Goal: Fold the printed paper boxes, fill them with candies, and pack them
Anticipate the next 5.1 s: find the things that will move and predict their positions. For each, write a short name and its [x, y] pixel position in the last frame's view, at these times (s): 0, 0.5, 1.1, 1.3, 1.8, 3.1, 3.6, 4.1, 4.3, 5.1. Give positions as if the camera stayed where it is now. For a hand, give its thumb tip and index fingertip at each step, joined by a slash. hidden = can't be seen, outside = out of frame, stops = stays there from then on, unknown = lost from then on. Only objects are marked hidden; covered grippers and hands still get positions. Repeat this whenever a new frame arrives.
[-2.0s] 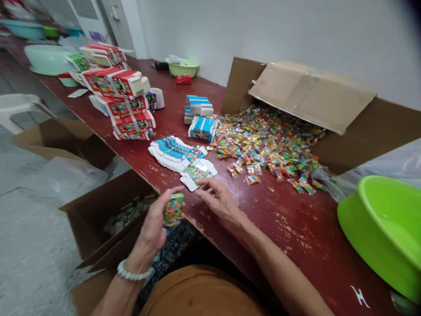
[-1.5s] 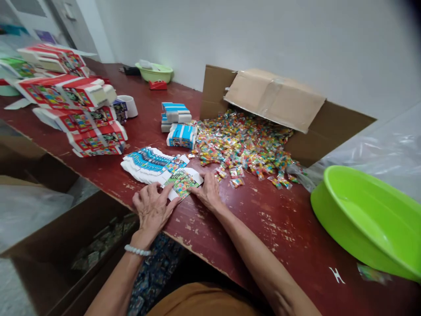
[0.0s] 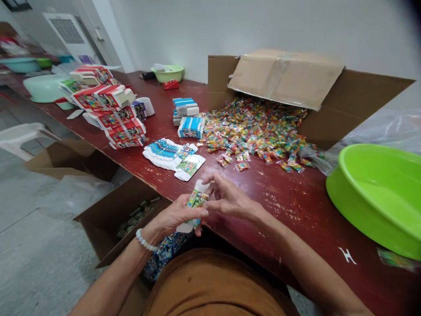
green printed paper box: [196, 204] [198, 196] [193, 208] [189, 210] [186, 205] [191, 194] [197, 197] [197, 207] [195, 204] [189, 205]
small clear candy packet: [242, 166] [242, 166] [242, 166] [242, 166] [242, 166] [240, 168] [208, 182] [200, 187] [197, 188] hidden
left hand: [211, 215]/[207, 215] [203, 198]/[187, 180] [194, 194]/[192, 192] [189, 193]/[183, 189] [183, 182]/[198, 194] [200, 195]/[193, 181] [197, 200]/[191, 189] [204, 207]/[203, 193] [203, 204]/[202, 191] [185, 178]/[200, 180]
right hand: [203, 207]/[204, 188] [203, 184]/[203, 178] [195, 189]/[198, 186] [191, 190]/[194, 192] [186, 188]/[189, 189] [239, 168]/[243, 166] [207, 180]/[210, 174] [203, 179]/[203, 178] [200, 184]/[200, 185] [196, 192]/[190, 194]

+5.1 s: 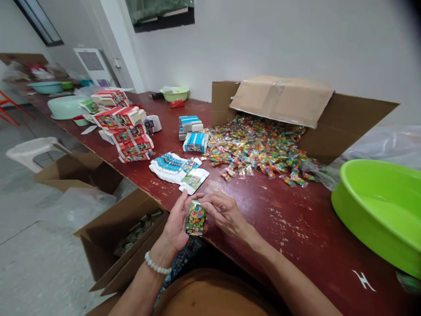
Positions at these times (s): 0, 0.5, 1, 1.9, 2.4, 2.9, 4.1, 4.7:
green printed paper box: [193, 181] [193, 181] [192, 181] [195, 203] [196, 219] [199, 203] [198, 217] [196, 213]
left hand: [191, 192]/[206, 194] [193, 196]/[204, 193] [142, 194]/[136, 189] [197, 205]/[200, 200] [208, 230]/[208, 228] [212, 207]/[208, 204] [196, 194]/[206, 203] [195, 190]/[207, 194]
right hand: [202, 205]/[196, 207] [198, 210]/[197, 213] [198, 179]/[202, 171] [203, 194]/[204, 194] [207, 232]/[195, 209] [206, 198]/[206, 204] [202, 198]/[205, 203] [201, 197]/[199, 205]

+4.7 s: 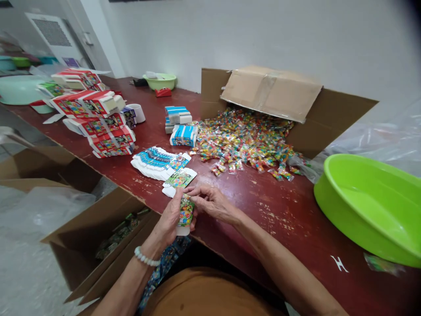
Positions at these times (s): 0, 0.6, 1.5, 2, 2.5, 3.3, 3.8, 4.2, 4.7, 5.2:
green printed paper box: [185, 212] [177, 204] [206, 232] [196, 227] [195, 221] [193, 219] [186, 222] [143, 209] hidden hidden
green printed paper box: [180, 180] [180, 180] [180, 180] [180, 180] [180, 180] [180, 180] [180, 180] [179, 181] [182, 183] [189, 204]
small clear candy packet: [216, 172] [217, 170] [204, 194] [199, 204] hidden hidden hidden hidden hidden hidden
left hand: [184, 188]/[198, 191] [187, 196]/[180, 190] [211, 233]/[210, 222] [202, 226]/[204, 212] [199, 208]/[203, 206] [189, 194]/[204, 202] [188, 196]/[200, 205] [142, 196]/[150, 194] [179, 194]/[170, 183] unknown
right hand: [191, 196]/[188, 204] [216, 175]/[214, 176] [203, 187]/[200, 186] [202, 197]/[203, 196] [210, 203]/[205, 201] [196, 204]/[197, 203] [192, 207]/[190, 211] [187, 184]/[189, 178] [186, 183]/[191, 175] [196, 197]/[199, 196]

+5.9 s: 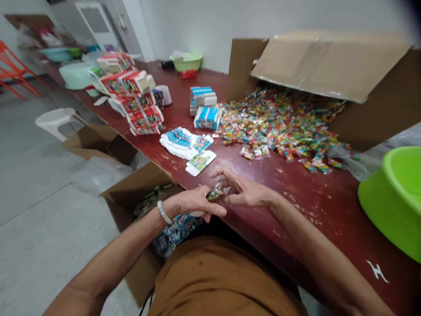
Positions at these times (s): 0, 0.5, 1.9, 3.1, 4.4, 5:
green printed paper box: [214, 193] [202, 182] [200, 202] [209, 187] [204, 208] [202, 212]
left hand: [225, 221]/[221, 215] [211, 193]/[208, 187] [203, 184]/[200, 183] [214, 180]/[208, 176] [213, 203]/[219, 196] [208, 188]/[213, 195]
right hand: [223, 210]/[211, 188] [208, 189]/[206, 164] [209, 185]/[211, 189] [243, 160]/[243, 157] [216, 190]/[218, 179] [211, 195]/[210, 195]

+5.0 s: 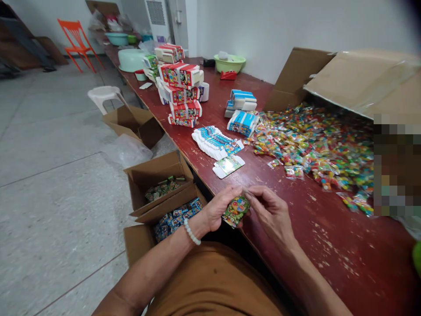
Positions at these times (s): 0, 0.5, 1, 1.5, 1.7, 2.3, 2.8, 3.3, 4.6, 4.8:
green printed paper box: [236, 210] [233, 205] [214, 190] hidden hidden hidden hidden hidden hidden hidden
green printed paper box: [228, 165] [228, 165] [228, 165] [225, 165] [227, 164] [239, 195] [242, 207] [248, 190] [240, 199] [241, 197]
left hand: [244, 188]/[245, 196] [233, 176]/[252, 190] [214, 173]/[220, 174] [223, 175]/[217, 162] [224, 175]/[218, 161] [242, 190]/[234, 194] [251, 227]/[246, 220] [252, 192]/[241, 179] [237, 173]/[246, 187] [237, 173]/[248, 192]
right hand: [246, 196]/[244, 195] [240, 193]/[241, 196] [236, 182]/[232, 181] [228, 166]/[235, 163] [231, 163]/[235, 161] [244, 186]/[247, 186] [243, 212]/[246, 199] [252, 181]/[251, 190] [246, 183]/[244, 184] [248, 181]/[246, 183]

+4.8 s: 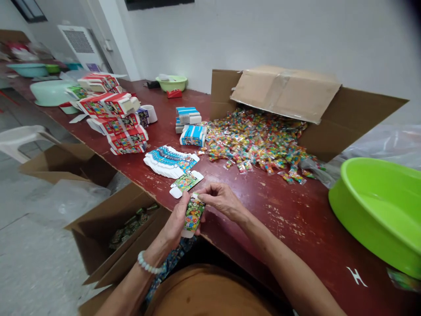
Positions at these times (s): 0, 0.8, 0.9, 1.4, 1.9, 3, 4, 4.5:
green printed paper box: [193, 215] [204, 199] [201, 204] [195, 211] [204, 228] [200, 222] hidden hidden
green printed paper box: [186, 183] [186, 183] [186, 183] [186, 183] [186, 183] [186, 183] [183, 186] [184, 192]
small clear candy packet: [245, 167] [240, 167] [242, 167] [223, 188] [208, 206] hidden hidden hidden
left hand: [188, 191]/[206, 204] [208, 192]/[205, 187] [206, 198]/[200, 190] [199, 210]/[193, 210] [215, 224]/[215, 214] [195, 191]/[214, 193] [186, 193]/[176, 182] [190, 196]/[185, 195]
right hand: [196, 197]/[198, 198] [233, 170]/[231, 164] [240, 168]/[239, 163] [226, 186]/[224, 186] [212, 206]/[207, 197] [203, 204]/[204, 207] [186, 187]/[194, 182] [193, 194]/[195, 188]

